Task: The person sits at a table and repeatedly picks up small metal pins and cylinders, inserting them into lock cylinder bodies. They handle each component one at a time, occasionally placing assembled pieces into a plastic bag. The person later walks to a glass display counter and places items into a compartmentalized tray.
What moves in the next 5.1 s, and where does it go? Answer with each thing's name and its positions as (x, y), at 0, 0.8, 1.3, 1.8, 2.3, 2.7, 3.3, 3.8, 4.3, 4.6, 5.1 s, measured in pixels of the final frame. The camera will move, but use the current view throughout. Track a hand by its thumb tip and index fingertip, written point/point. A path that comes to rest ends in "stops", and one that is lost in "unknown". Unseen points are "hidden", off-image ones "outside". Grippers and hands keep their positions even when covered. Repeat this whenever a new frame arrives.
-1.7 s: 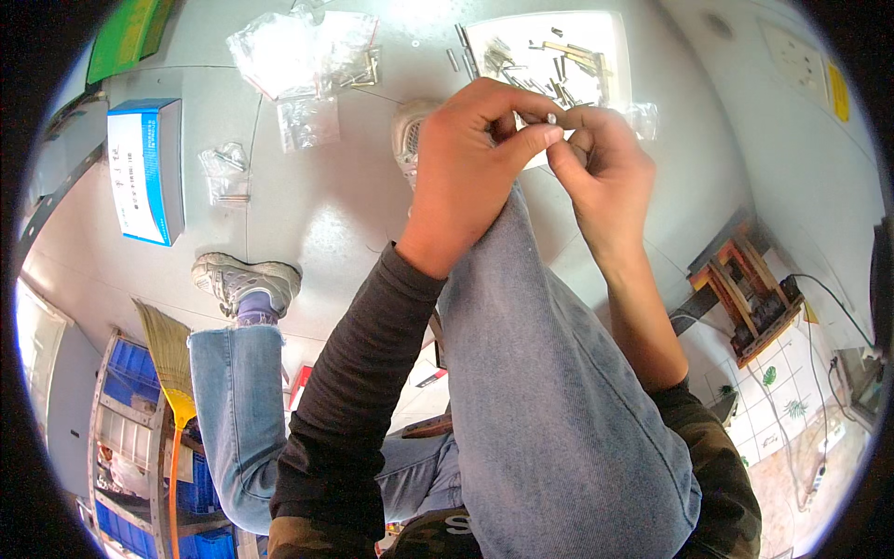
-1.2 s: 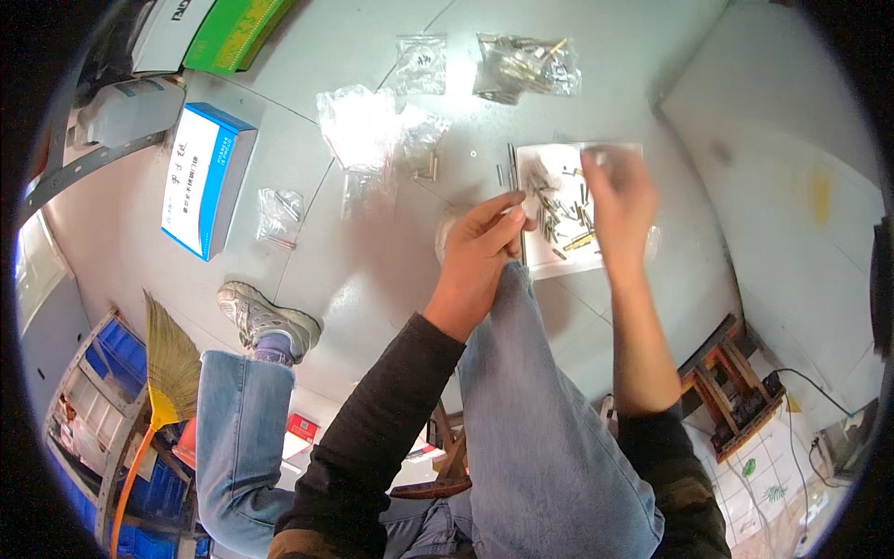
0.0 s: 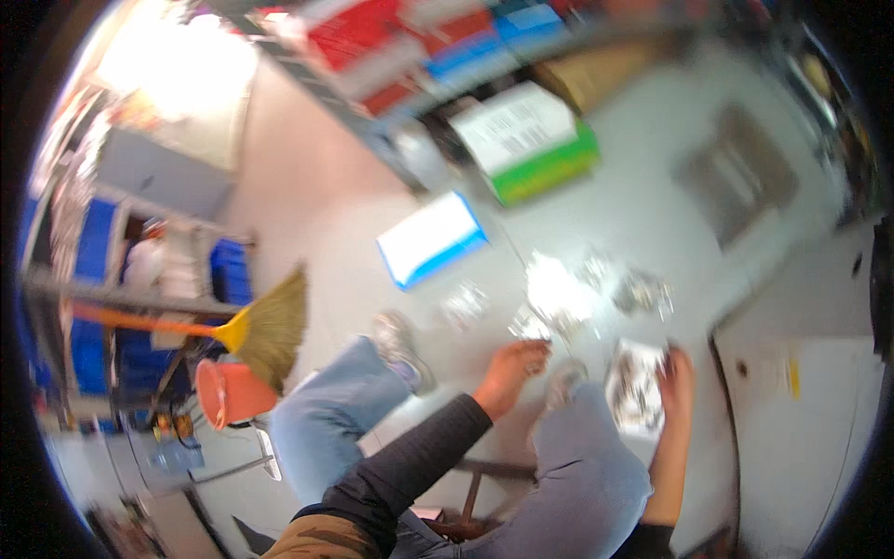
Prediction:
threaded metal sleeve: hidden hidden hidden hidden hidden hidden (669, 397) (671, 395) (664, 400) (658, 394) (639, 380)
left hand: (538, 353)/(547, 344) (463, 490)/(476, 468) (471, 471)/(485, 460) (432, 471)/(441, 463) (465, 426)/(475, 421) (475, 441)/(481, 441) (475, 446)/(480, 446) (477, 446)/(482, 447) (482, 443)/(486, 443) (487, 431)/(492, 431) (632, 382)/(636, 379)
right hand: (674, 353)/(671, 343) (647, 495)/(641, 489) (613, 500)/(612, 489) (682, 504)/(682, 486) (633, 431)/(633, 433) (638, 413)/(643, 423) (660, 406)/(667, 407) (665, 397)/(670, 393) (661, 400)/(665, 400) (649, 400)/(648, 405) (639, 389)/(633, 385)

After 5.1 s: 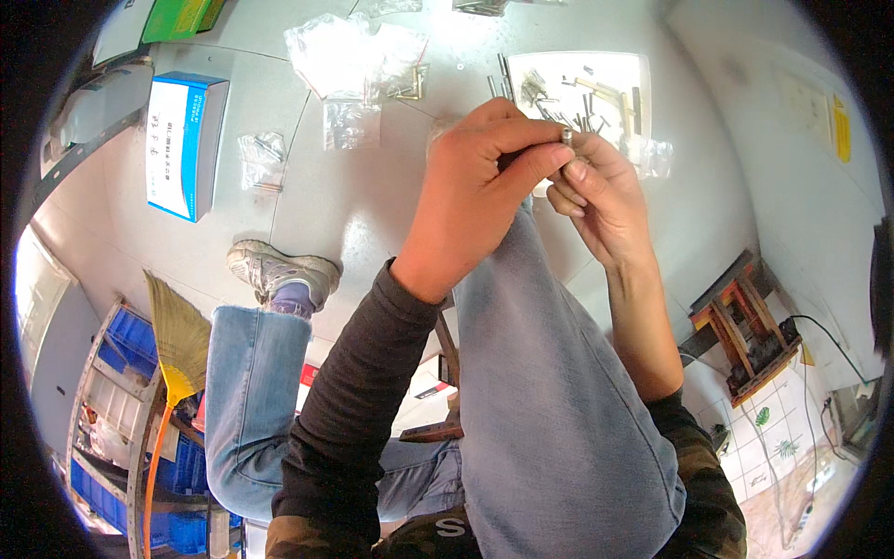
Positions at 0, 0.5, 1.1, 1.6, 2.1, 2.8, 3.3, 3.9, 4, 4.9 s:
threaded metal sleeve: (567, 137) (581, 156) (547, 133) (561, 123) (590, 159) (579, 145) (578, 155) (591, 169) (589, 169) (529, 138)
long thin silver screw: hidden hidden (560, 171) (577, 166) hidden hidden (638, 173) (619, 167) (617, 169) (546, 156)
left hand: (552, 152)/(558, 139) (562, 168)/(574, 143) (536, 116)/(560, 123) (564, 136)/(558, 126) (581, 170)/(594, 141) (575, 161)/(578, 137) (568, 163)/(571, 140) (585, 179)/(589, 157) (582, 178)/(583, 159) (523, 128)/(543, 133)
right hand: (575, 156)/(557, 149) (572, 162)/(552, 147) (573, 151)/(556, 181) (556, 158)/(561, 160) (561, 161)/(568, 143) (557, 167)/(561, 156) (680, 155)/(648, 124) (650, 156)/(645, 134) (635, 164)/(640, 144) (554, 147)/(531, 165)

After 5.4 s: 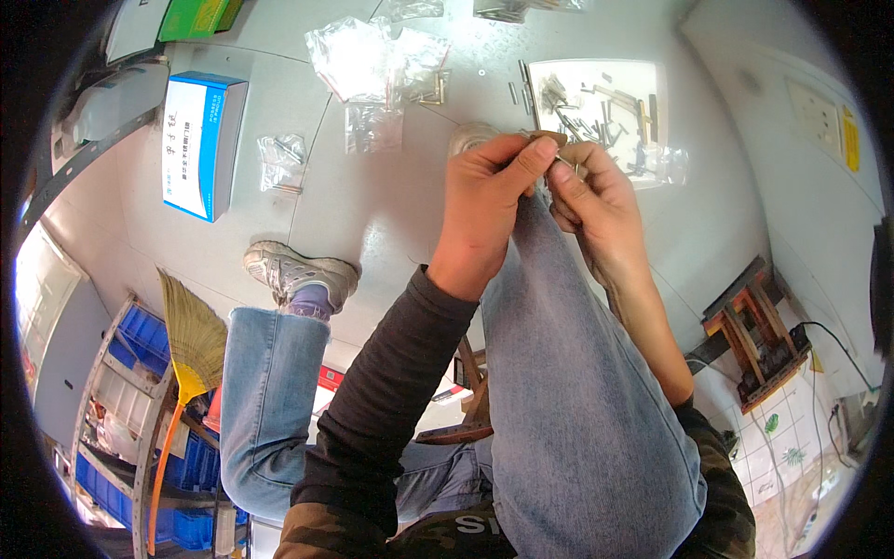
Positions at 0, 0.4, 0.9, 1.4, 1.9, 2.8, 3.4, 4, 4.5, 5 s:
threaded metal sleeve: (539, 144) (542, 139) (545, 139) (546, 137) (538, 126) (541, 122) (535, 116) (532, 115) (524, 106) (519, 108)
long thin silver screw: (563, 161) (564, 159) (563, 156) (567, 157) (558, 144) (557, 141) (554, 136) (557, 141) (554, 133) (562, 141)
left hand: (546, 142)/(556, 142) (545, 136)/(555, 137) (549, 137)/(559, 141) (555, 138)/(562, 143) (540, 125)/(549, 121) (547, 121)/(553, 125) (545, 114)/(547, 119) (543, 110)/(546, 116) (538, 104)/(545, 112) (529, 106)/(534, 110)
right hand: (565, 152)/(553, 168) (570, 149)/(554, 166) (572, 149)/(551, 157) (583, 139)/(562, 161) (576, 132)/(556, 151) (570, 131)/(550, 147) (571, 122)/(544, 144) (566, 124)/(545, 143) (552, 124)/(540, 137) (549, 137)/(549, 144)

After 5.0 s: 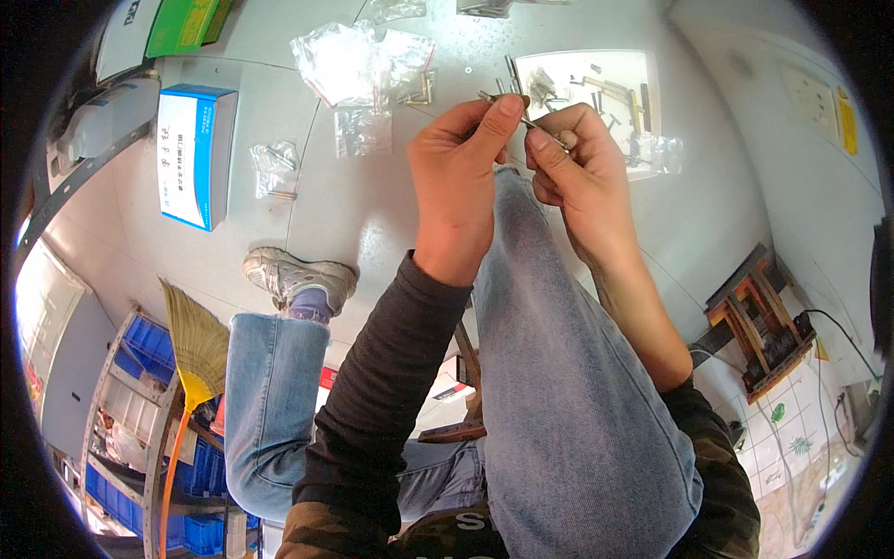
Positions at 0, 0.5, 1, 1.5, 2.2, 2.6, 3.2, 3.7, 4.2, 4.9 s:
threaded metal sleeve: (500, 105) (497, 108) (498, 110) (500, 109) (503, 121) (508, 133) (502, 135) (487, 147) (514, 165) outside
long thin silver screw: (546, 136) (540, 131) (541, 122) (545, 126) (543, 128) (541, 134) (548, 141) (545, 177) hidden hidden
left hand: (509, 102)/(517, 105) (520, 107)/(500, 137) (512, 118)/(518, 109) (517, 118)/(524, 109) (497, 106)/(490, 133) (510, 122)/(495, 132) (517, 133)/(514, 151) (493, 161)/(499, 162) (503, 187)/(504, 116) (480, 162)/(462, 126)
right hand: (532, 132)/(534, 139) (537, 142)/(540, 148) (553, 124)/(550, 133) (560, 125)/(554, 144) (563, 132)/(557, 137) (567, 135)/(558, 140) (570, 138)/(561, 143) (560, 176)/(544, 180) (522, 171)/(519, 164) outside

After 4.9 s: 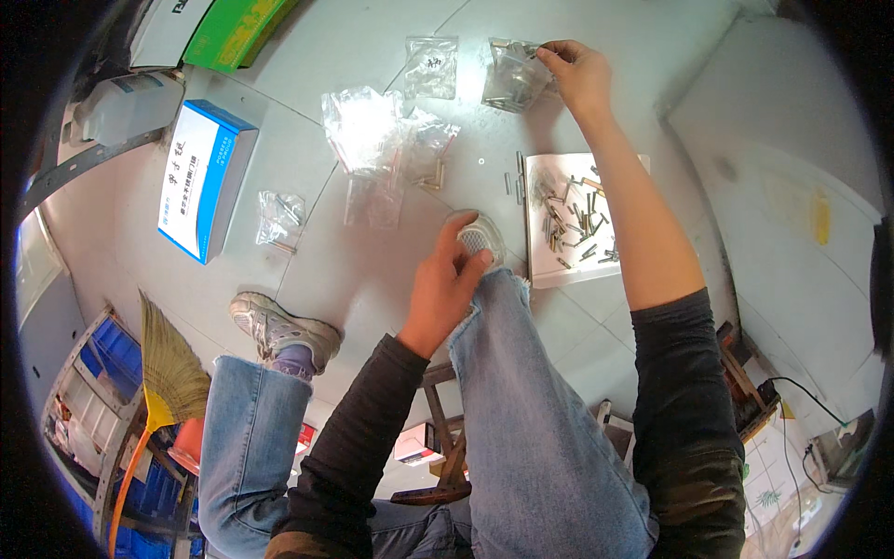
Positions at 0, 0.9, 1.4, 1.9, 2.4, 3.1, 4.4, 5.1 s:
brass threaded sleeve: hidden hidden (619, 206) (619, 207) (598, 219) (610, 175) (596, 247) (544, 272)
left hand: (485, 257)/(472, 220) (462, 255)/(453, 223) (475, 265)/(482, 253) (519, 301)/(524, 303) (516, 303)/(521, 305) (514, 301)/(519, 299) (576, 246)/(581, 230) (546, 282)/(543, 271)
right hand: (541, 51)/(547, 51) (562, 65)/(566, 72) (619, 245)/(622, 239) (605, 217)/(623, 210) (596, 224)/(602, 217) (606, 182)/(612, 173) (603, 251)/(595, 259) (593, 270)/(580, 249)

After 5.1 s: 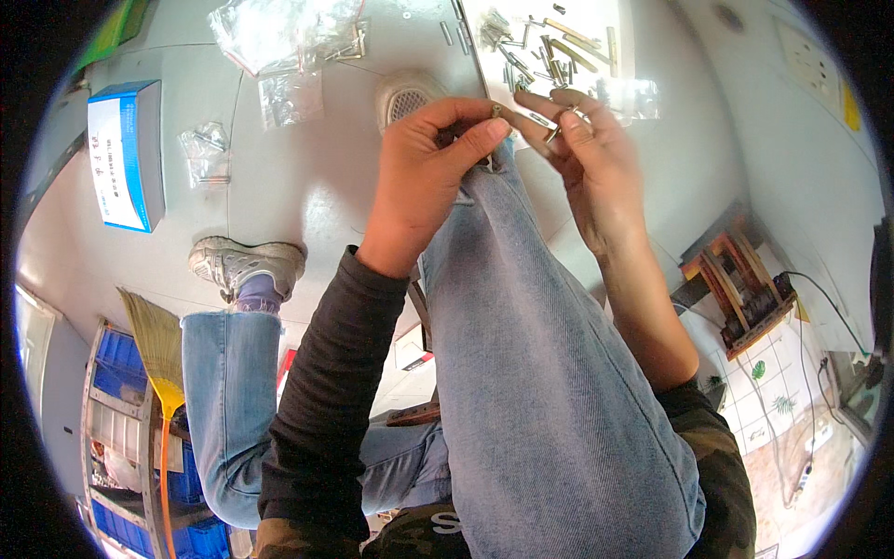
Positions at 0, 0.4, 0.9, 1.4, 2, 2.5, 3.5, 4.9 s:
long thin silver screw: (555, 133) (557, 98) (548, 105) (537, 116) (530, 103) (535, 78) (524, 100) (515, 63)
brass threaded sleeve: (496, 115) (513, 108) (504, 108) (509, 114) (451, 65) (489, 66) (480, 73) (417, 35)
left hand: (502, 127)/(499, 117) (514, 125)/(510, 102) (495, 120)/(501, 100) (496, 121)/(503, 100) (437, 53)/(475, 57) (464, 53)/(508, 57) (485, 69)/(482, 62) (459, 138)/(466, 124)
right hand: (570, 109)/(548, 86) (568, 96)/(568, 72) (556, 109)/(555, 94) (554, 117)/(565, 113) (544, 112)/(553, 101) (550, 93)/(562, 87) (541, 89)/(527, 131) (527, 75)/(534, 70)

